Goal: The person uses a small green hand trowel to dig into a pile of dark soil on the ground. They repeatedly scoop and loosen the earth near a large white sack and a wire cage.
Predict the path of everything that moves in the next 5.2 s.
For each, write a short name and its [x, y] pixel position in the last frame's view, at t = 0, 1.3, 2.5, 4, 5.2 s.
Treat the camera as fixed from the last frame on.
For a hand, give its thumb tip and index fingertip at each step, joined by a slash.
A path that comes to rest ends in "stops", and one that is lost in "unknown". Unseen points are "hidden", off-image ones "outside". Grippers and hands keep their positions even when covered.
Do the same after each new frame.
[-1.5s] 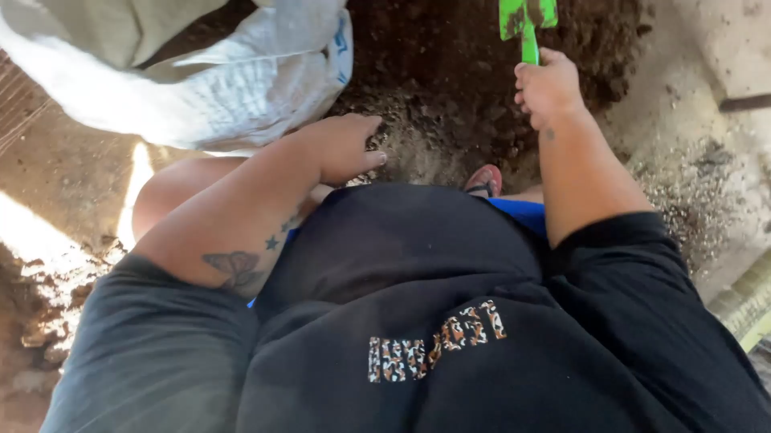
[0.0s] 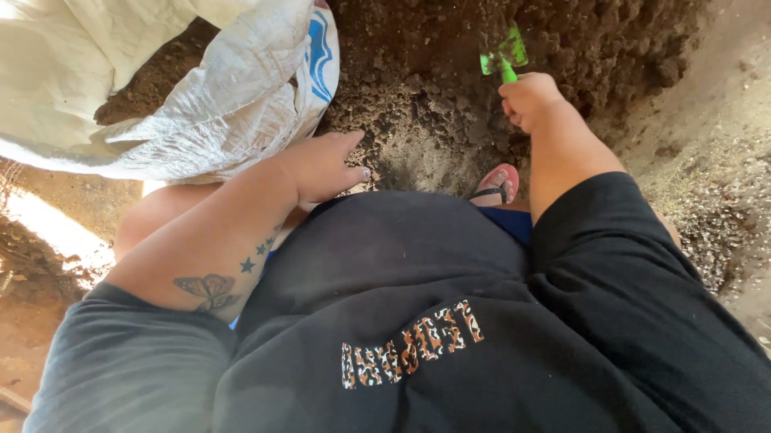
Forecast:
small green hand trowel: [505, 60] [236, 14] [467, 117] [461, 134] [457, 144]
left hand: [365, 172]/[361, 130] [354, 176]/[337, 120] [365, 177]/[349, 128] [365, 180]/[343, 137] [363, 181]/[343, 137]
right hand: [505, 95]/[506, 98] [295, 74]/outside [507, 150]/[496, 147] [498, 166]/[490, 157] [501, 165]/[490, 157]

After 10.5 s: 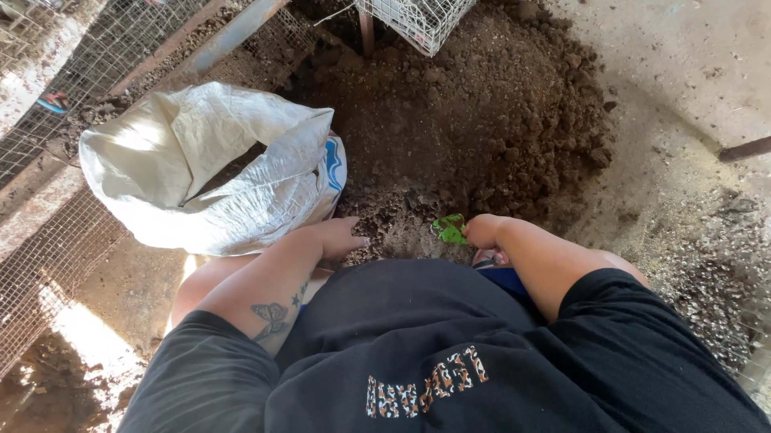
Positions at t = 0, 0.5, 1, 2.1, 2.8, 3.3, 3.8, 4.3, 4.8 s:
left hand: [370, 241]/[356, 220] [374, 243]/[357, 221] [371, 240]/[356, 218] [376, 235]/[359, 216] [369, 243]/[357, 216] [377, 243]/[360, 219] [372, 239]/[357, 217] [374, 242]/[358, 218] [339, 257]/[357, 234]
right hand: [496, 243]/[481, 238] [494, 244]/[480, 237] [483, 238]/[481, 236] stops

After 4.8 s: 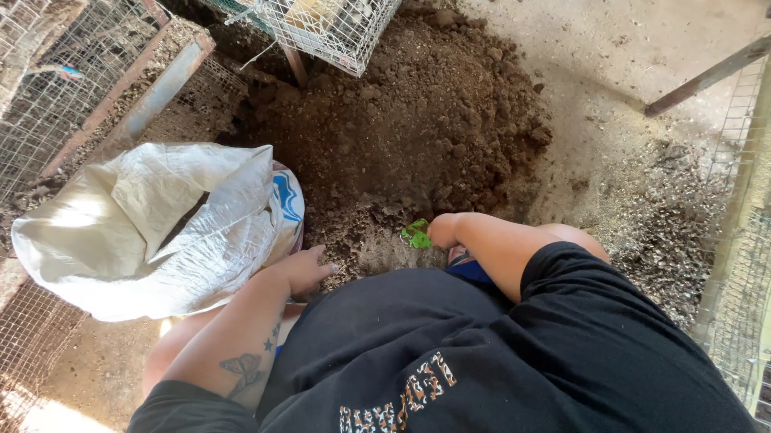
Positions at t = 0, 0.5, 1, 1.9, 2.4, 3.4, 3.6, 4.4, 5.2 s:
small green hand trowel: [419, 235] [419, 234] [420, 234] [419, 234] [417, 233] [448, 180] [454, 179] [450, 187] [442, 151]
left hand: [314, 289]/[328, 263] [338, 275]/[324, 249] [341, 269]/[323, 247] [341, 267]/[323, 248] [342, 265]/[322, 245] [333, 262]/[313, 238] [336, 262]/[316, 238] [337, 258]/[320, 236] [337, 256]/[325, 229]
right hand: [449, 238]/[445, 236] [453, 240]/[447, 236] [450, 239]/[447, 236] [445, 238]/[446, 236] [445, 239]/[448, 239] [467, 194]/[472, 200] [471, 195]/[475, 200] [463, 199]/[468, 204] [460, 177]/[470, 176]

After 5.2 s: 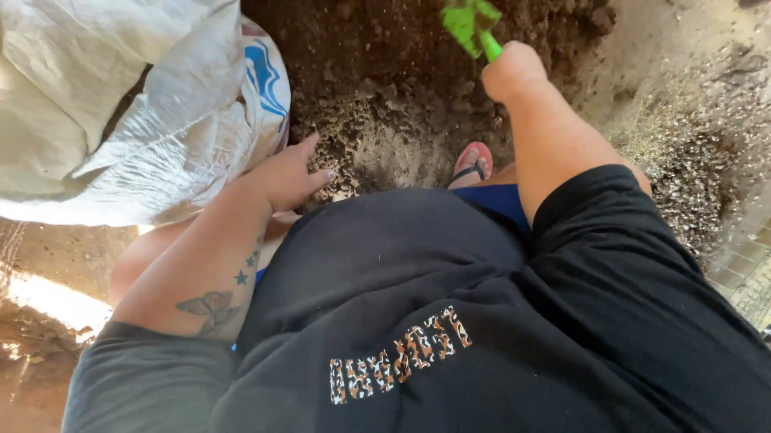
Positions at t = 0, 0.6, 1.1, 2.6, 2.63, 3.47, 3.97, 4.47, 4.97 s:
small green hand trowel: [476, 29] [500, 33] [452, 34] [517, 16] [513, 18] [472, 49] [447, 82] [425, 113] [418, 115]
left hand: [330, 175]/[315, 134] [328, 161]/[308, 121] [328, 163]/[312, 121] [329, 161]/[312, 130] [330, 162]/[313, 130] [333, 188]/[318, 151] stops
right hand: [492, 72]/[506, 71] [506, 78]/[513, 88] [488, 69]/[484, 57] [516, 58]/[521, 65] [516, 61]/[520, 72] [494, 74]/[507, 67] unknown

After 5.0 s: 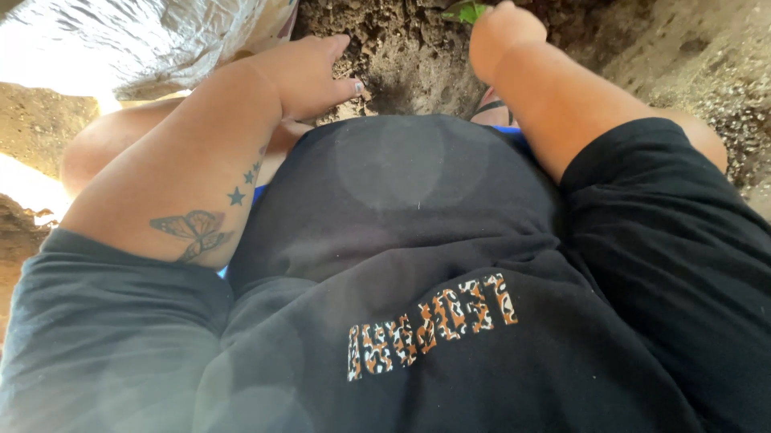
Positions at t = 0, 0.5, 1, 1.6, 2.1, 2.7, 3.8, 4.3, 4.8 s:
small green hand trowel: [467, 12] [451, 19] [451, 20] [449, 29] [451, 29] [462, 54] [463, 8] [470, 26] outside
left hand: [356, 85]/[345, 35] [358, 89]/[343, 41] [340, 77]/[328, 29] [347, 89]/[336, 40] [347, 91]/[334, 39] [362, 91]/[347, 34] [360, 92]/[345, 39] [348, 87]/[336, 39] [357, 85]/[343, 32]
right hand: [498, 56]/[495, 46] [478, 66]/[472, 37] [473, 54]/[472, 29] [469, 77]/[455, 28] [485, 55]/[493, 57] [503, 61]/[498, 66] [490, 30]/[479, 19] [500, 56]/[507, 57] outside

